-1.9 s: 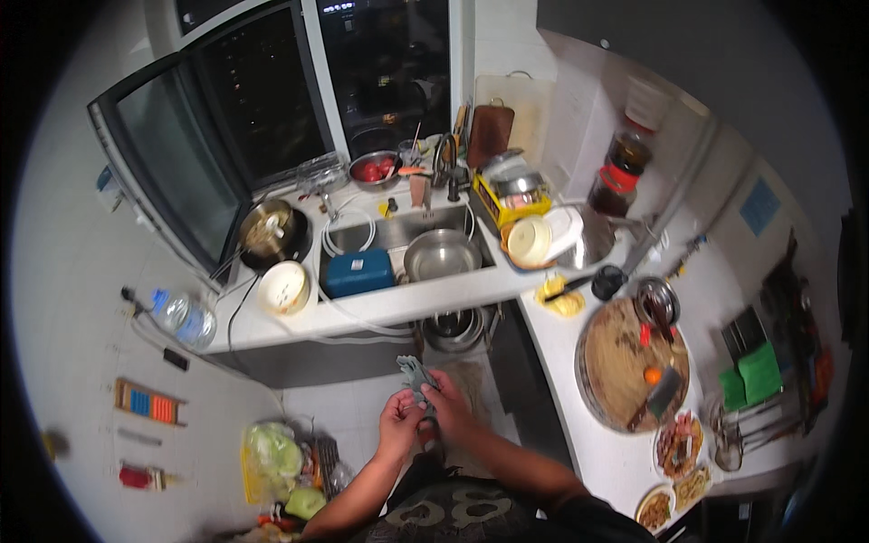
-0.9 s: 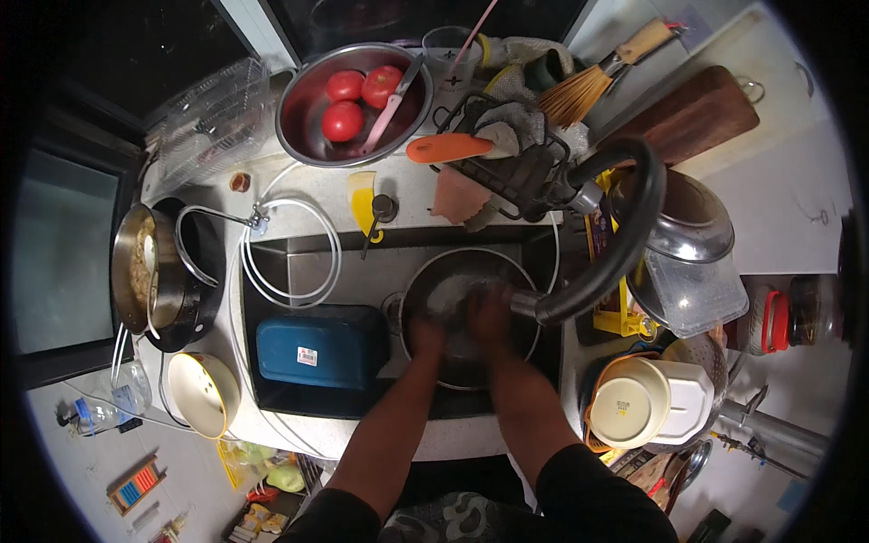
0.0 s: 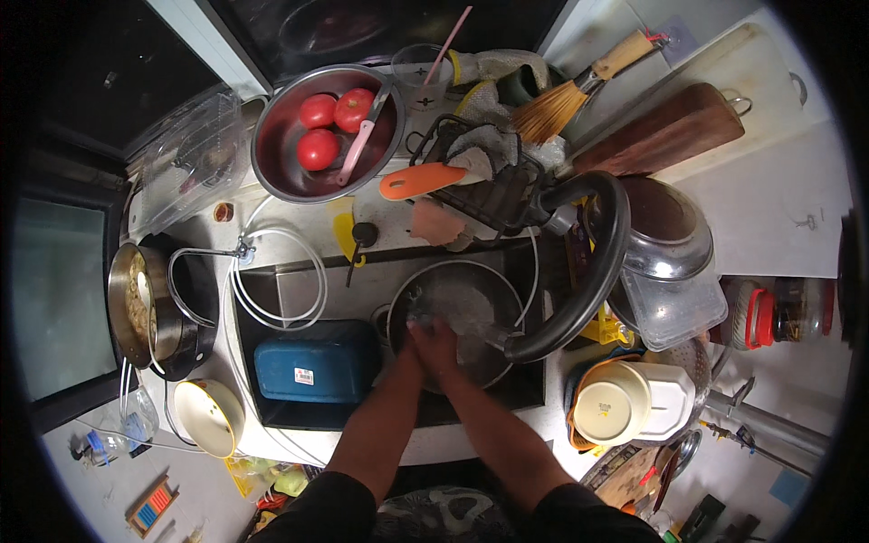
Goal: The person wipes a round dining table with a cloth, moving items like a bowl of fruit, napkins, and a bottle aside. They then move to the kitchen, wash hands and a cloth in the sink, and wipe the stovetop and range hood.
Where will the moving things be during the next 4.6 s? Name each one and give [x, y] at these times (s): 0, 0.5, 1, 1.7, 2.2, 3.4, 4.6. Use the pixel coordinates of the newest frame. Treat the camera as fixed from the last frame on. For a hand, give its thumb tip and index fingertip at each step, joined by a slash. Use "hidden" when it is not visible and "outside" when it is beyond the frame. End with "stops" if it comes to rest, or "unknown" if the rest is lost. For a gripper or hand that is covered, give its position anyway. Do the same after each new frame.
blue-green dishcloth: [424, 320] hidden hidden [421, 334] [411, 319] [386, 280] hidden
left hand: [437, 333]/[435, 324] [442, 331]/[437, 317] [451, 330]/[440, 315] [415, 313]/[435, 313] [403, 318]/[414, 311] [353, 275]/[379, 258] [436, 338]/[434, 319]
right hand: [421, 326]/[426, 326] [430, 326]/[431, 325] [429, 322]/[432, 322] [421, 333]/[427, 320] [408, 328]/[411, 314] [380, 217]/[387, 208] [413, 322]/[411, 311]

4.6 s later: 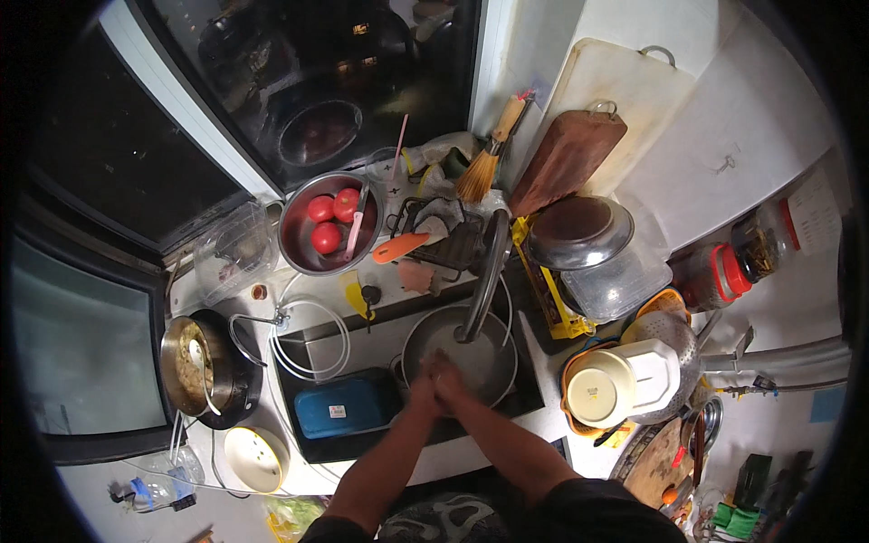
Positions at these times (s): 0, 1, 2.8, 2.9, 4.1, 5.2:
left hand: [438, 377]/[433, 363] [441, 388]/[442, 377] [426, 358]/[437, 360] [427, 359]/[438, 361] [404, 371]/[419, 367] [429, 377]/[432, 371]
right hand: [417, 369]/[415, 361] [432, 367]/[427, 359] [417, 347]/[424, 335] [418, 347]/[425, 335] [433, 389]/[423, 381] [427, 378]/[424, 366]

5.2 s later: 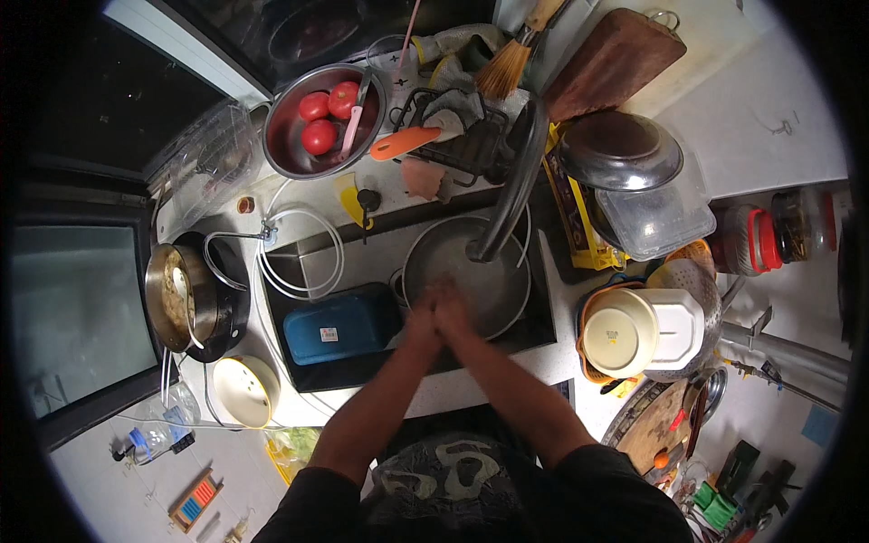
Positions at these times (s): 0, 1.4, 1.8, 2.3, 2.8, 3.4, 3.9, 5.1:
blue-green dishcloth: hidden hidden [420, 290] hidden hidden hidden hidden [450, 272]
left hand: [431, 296]/[434, 289] [445, 303]/[445, 285] [443, 300]/[447, 286] [449, 314]/[447, 292] [434, 297]/[443, 290] [448, 299]/[452, 288] [447, 301]/[452, 291] [447, 284]/[431, 275]
right hand: [429, 298]/[426, 283] [433, 284]/[433, 274] [439, 282]/[437, 276] [433, 297]/[429, 283] [429, 294]/[432, 284] [443, 285]/[440, 281] [429, 294]/[427, 287] [460, 269]/[465, 263]

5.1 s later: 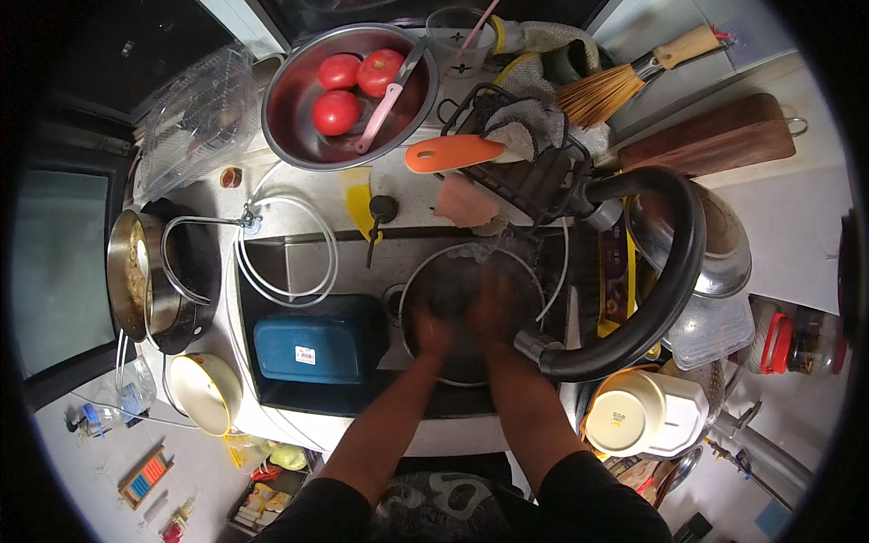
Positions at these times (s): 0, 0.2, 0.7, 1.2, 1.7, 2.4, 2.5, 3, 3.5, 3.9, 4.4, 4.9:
blue-green dishcloth: [455, 292] [442, 310] [447, 303] [460, 300] [463, 298] [438, 305] [438, 304] [441, 301] [450, 286] [468, 291] [457, 303] [447, 317]
left hand: [449, 305]/[434, 291] [454, 315]/[444, 299] [454, 311]/[446, 297] [461, 315]/[457, 297] [448, 314]/[443, 304] [450, 315]/[440, 302] [449, 318]/[444, 305] [453, 312]/[447, 302] [448, 307]/[439, 300] [453, 302]/[443, 297] [444, 307]/[436, 296] [445, 306]/[447, 307]
right hand: [466, 291]/[472, 285] [442, 302]/[443, 301] [450, 302]/[454, 296] [465, 299]/[480, 288] [470, 293]/[479, 282] [443, 300]/[450, 294] [434, 306]/[439, 305] [440, 306]/[445, 296] [438, 308]/[461, 287] [482, 292]/[500, 269] [466, 298]/[484, 279] [454, 305]/[457, 303]

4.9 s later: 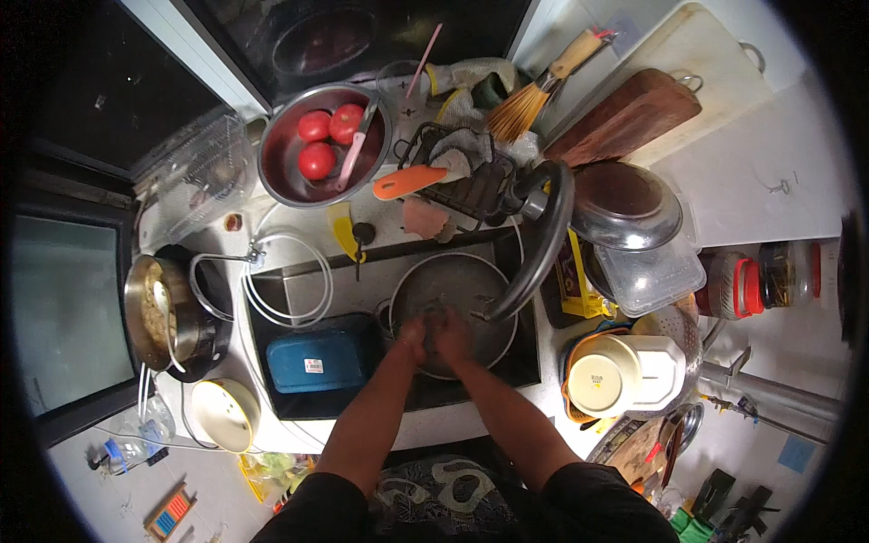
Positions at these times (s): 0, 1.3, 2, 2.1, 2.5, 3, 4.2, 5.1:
blue-green dishcloth: [433, 326] [428, 346] [448, 369] [451, 362] [467, 369] [540, 241] stops
left hand: [430, 316]/[433, 318] [431, 326]/[438, 326] [390, 375]/[396, 330] [384, 361]/[388, 319] [397, 372]/[394, 326] [408, 158]/[398, 129] [439, 328]/[430, 311] [439, 320]/[436, 317]
right hand: [436, 312]/[439, 311] [440, 328]/[438, 327] [521, 373]/[518, 351] [523, 382]/[516, 360] [537, 382]/[540, 361] [633, 283]/[673, 246] [445, 308]/[450, 288] [435, 315]/[443, 310]

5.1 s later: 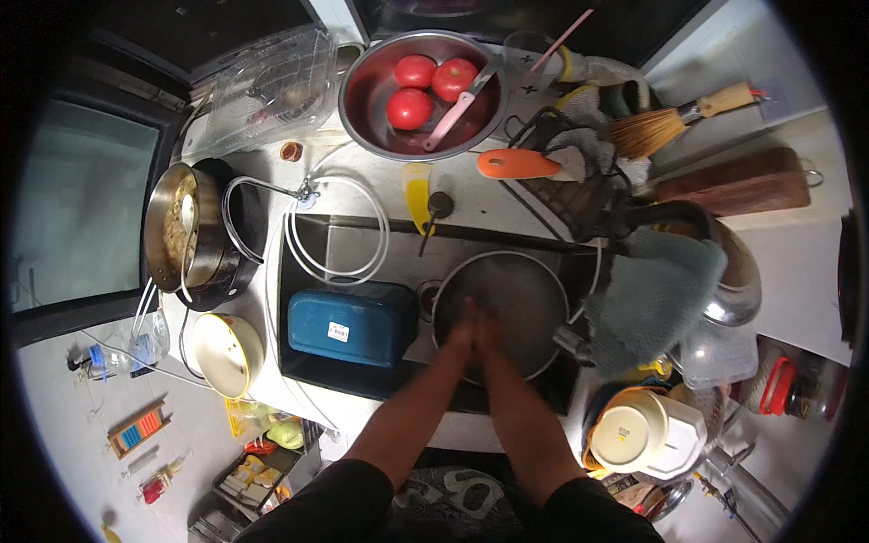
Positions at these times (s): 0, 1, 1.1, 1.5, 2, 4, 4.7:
gray-brown rag: hidden hidden hidden [489, 364] [543, 532] outside hidden
left hand: [478, 312]/[474, 307] [492, 324]/[490, 308] [493, 308]/[496, 300] [499, 319]/[505, 301] [562, 527]/[567, 526] outside outside
right hand: [477, 306]/[485, 302] [486, 305]/[481, 299] [497, 316]/[493, 311] [514, 398]/[516, 395] [527, 532]/[530, 539] outside outside

